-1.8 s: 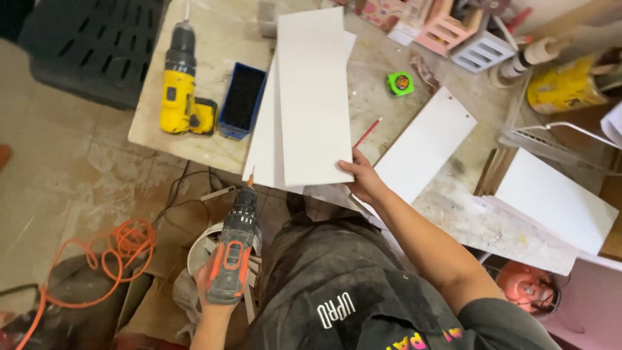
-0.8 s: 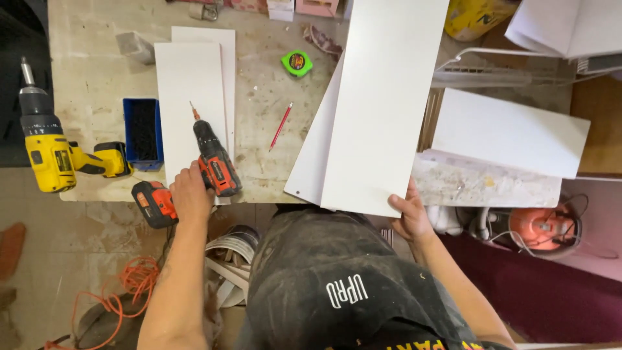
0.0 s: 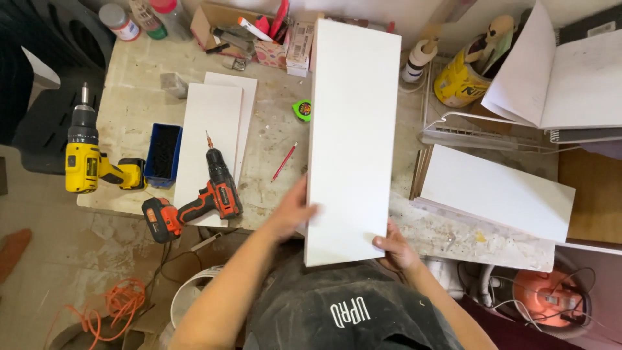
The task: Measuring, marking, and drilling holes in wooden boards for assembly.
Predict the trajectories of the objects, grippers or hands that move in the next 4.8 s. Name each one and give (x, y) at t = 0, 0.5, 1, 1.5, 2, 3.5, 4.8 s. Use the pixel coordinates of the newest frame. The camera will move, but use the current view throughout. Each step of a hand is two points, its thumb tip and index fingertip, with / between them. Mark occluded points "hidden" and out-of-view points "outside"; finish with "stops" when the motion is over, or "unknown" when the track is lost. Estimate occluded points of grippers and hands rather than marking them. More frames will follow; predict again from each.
plain white board: (352, 144) (356, 155) (350, 162) (343, 185) (341, 184) (346, 181) (346, 181)
red pencil: (284, 162) (284, 162) (284, 162) (284, 162) (288, 157) (311, 119) (333, 124)
green tape measure: (302, 110) (302, 110) (302, 110) (302, 110) (302, 110) (392, 142) (392, 139)
left hand: (318, 204)/(312, 169) (341, 221)/(348, 191) (293, 216)/(290, 206) (294, 227)/(289, 223) (284, 177)/(275, 172) (328, 120)/(327, 114) (346, 119)/(349, 113)
right hand: (374, 236)/(368, 206) (365, 167)/(368, 155) (346, 172)/(357, 156) (342, 189)/(351, 185) (348, 172)/(370, 168) (390, 137)/(388, 141) (389, 137)/(392, 138)

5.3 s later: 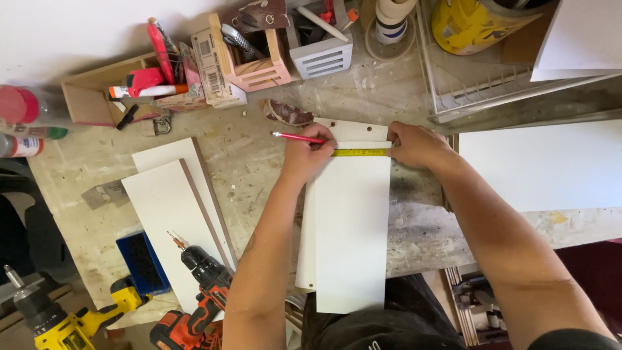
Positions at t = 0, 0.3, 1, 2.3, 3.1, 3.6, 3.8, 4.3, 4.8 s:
red pencil: (299, 138) (302, 135) (307, 137) (343, 139) (263, 294) (271, 322) (277, 325) (302, 330) (306, 325)
green tape measure: (391, 151) (392, 150) (392, 149) (391, 150) (386, 293) (381, 317) stops
left hand: (331, 141)/(332, 136) (329, 145)/(331, 141) (329, 147)/(330, 143) (365, 147)/(367, 143) (295, 277)/(295, 274) (299, 317)/(300, 313) (305, 324)/(307, 318) (323, 328)/(324, 323) (327, 320)/(326, 317)
right hand: (387, 153)/(391, 143) (388, 152)/(391, 144) (387, 151)/(391, 144) (386, 151)/(390, 144) (381, 287)/(378, 284) (379, 319)/(381, 313) (375, 319)/(379, 317) (375, 316)/(388, 309) (379, 313)/(389, 308)

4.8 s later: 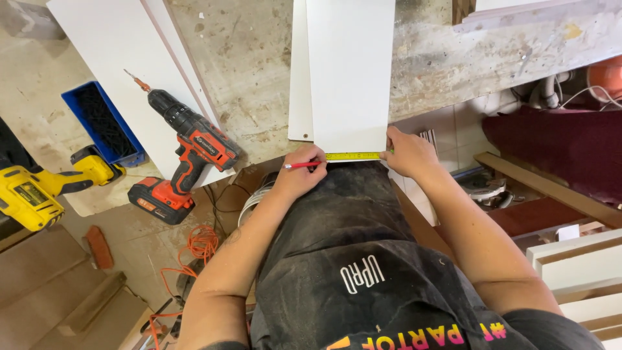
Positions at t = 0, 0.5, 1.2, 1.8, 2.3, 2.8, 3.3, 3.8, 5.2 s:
red pencil: (305, 164) (308, 166) (308, 167) (342, 169) (342, 168) (296, 166) (327, 190) (366, 198) (370, 185)
green tape measure: (384, 155) (386, 153) (386, 155) (383, 155) (384, 155) (391, 155) (376, 145) (385, 124) (378, 116)
left hand: (326, 166)/(325, 162) (328, 166)/(327, 162) (334, 167)/(332, 164) (361, 167)/(361, 164) (362, 167)/(361, 165) (320, 151)/(327, 147) (343, 178)/(340, 174) (364, 180)/(357, 174) (370, 168)/(370, 172)
right hand: (380, 156)/(391, 151) (383, 155)/(392, 150) (382, 155)/(391, 150) (381, 154)/(390, 149) (381, 155)/(391, 149) (383, 154)/(387, 157) (376, 145)/(372, 145) (384, 121)/(386, 118) (375, 117)/(382, 112)

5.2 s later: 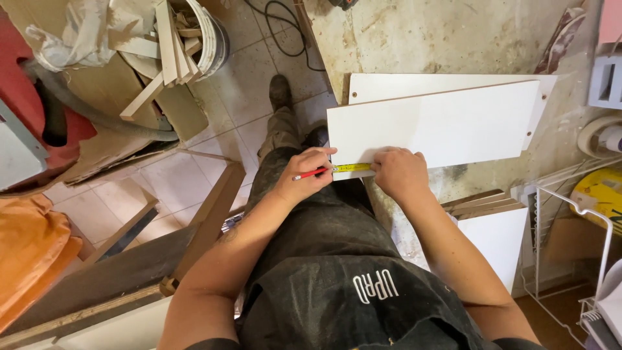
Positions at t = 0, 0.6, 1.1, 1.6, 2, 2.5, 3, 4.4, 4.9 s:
plain white board: (432, 128) (432, 128) (432, 128) (432, 128) (432, 128) (432, 128) (432, 128) (432, 128) (433, 146)
red pencil: (311, 174) (311, 175) (304, 168) (299, 137) (307, 135) (308, 136) (309, 136) (424, 95) (500, 76)
green tape measure: (374, 166) (374, 166) (374, 168) (374, 132) (375, 131) (375, 131) (375, 130) (442, 162) (446, 145)
left hand: (328, 170)/(327, 172) (328, 170)/(327, 172) (325, 161)/(324, 164) (321, 135)/(318, 135) (326, 133)/(324, 133) (326, 134)/(322, 134) (326, 132)/(324, 133) (441, 105)/(434, 102) (483, 100)/(516, 83)
right hand: (375, 164)/(376, 168) (375, 165)/(377, 168) (375, 164)/(378, 168) (377, 134)/(378, 137) (379, 129)/(378, 131) (380, 129)/(377, 128) (381, 127)/(378, 127) (470, 147)/(457, 147) (477, 136)/(461, 133)

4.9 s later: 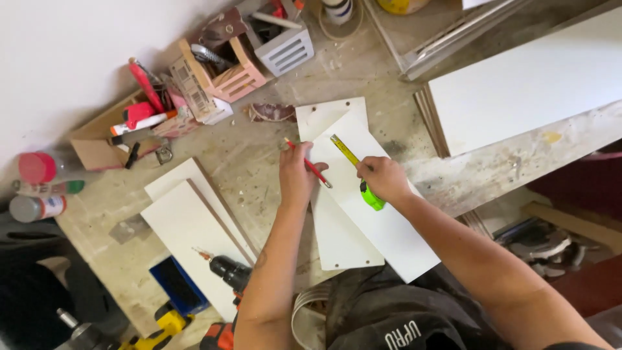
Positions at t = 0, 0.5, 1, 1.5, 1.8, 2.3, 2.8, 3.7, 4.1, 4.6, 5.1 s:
plain white board: (374, 197) (395, 207) (397, 202) stops
red pencil: (309, 164) (302, 224) (265, 207) (267, 203) (270, 203) (271, 199) (273, 199) (271, 225) (282, 225) stops
green tape measure: (371, 194) (359, 214) (356, 220) (337, 200) (337, 199) (337, 199) (337, 198) (363, 250) stops
left hand: (329, 167)/(312, 148) (319, 220)/(300, 210) (282, 194)/(291, 189) (295, 196)/(293, 195) (297, 197)/(296, 194) (299, 195)/(298, 193) (300, 194)/(299, 193) (296, 226)/(296, 224) (306, 230)/(305, 227) stops
right hand: (360, 168)/(359, 177) (340, 193)/(347, 199) (339, 200)/(346, 207) (340, 196)/(345, 207) (344, 197)/(347, 208) (346, 199)/(347, 207) (346, 199)/(346, 206) (344, 231)/(348, 239) stops

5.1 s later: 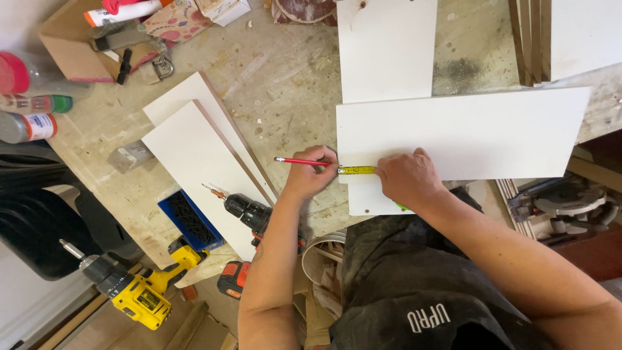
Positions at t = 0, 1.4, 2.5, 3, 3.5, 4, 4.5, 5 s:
orange and black cordless drill: (254, 224) (254, 224) (266, 240) (297, 270) outside outside (435, 334) (433, 336)
plain white board: (459, 137) (446, 141) (400, 137) (393, 139) (388, 145) (384, 150) (376, 152) (377, 149)
red pencil: (306, 162) (286, 94) (269, 137) (269, 137) (269, 137) hidden hidden hidden
green tape measure: (398, 195) (303, 105) (308, 102) stops
left hand: (339, 166)/(338, 164) (308, 108)/(297, 110) (296, 259)/(251, 236) (292, 278)/(272, 267) outside outside/(441, 348) outside/(443, 344) outside
right hand: (383, 167)/(390, 183) (437, 110)/(460, 94) (442, 150)/(437, 154) (414, 157)/(431, 153) (367, 202)/(342, 179) (366, 205)/(347, 184) (360, 210)/(344, 195) (360, 209)/(345, 193)

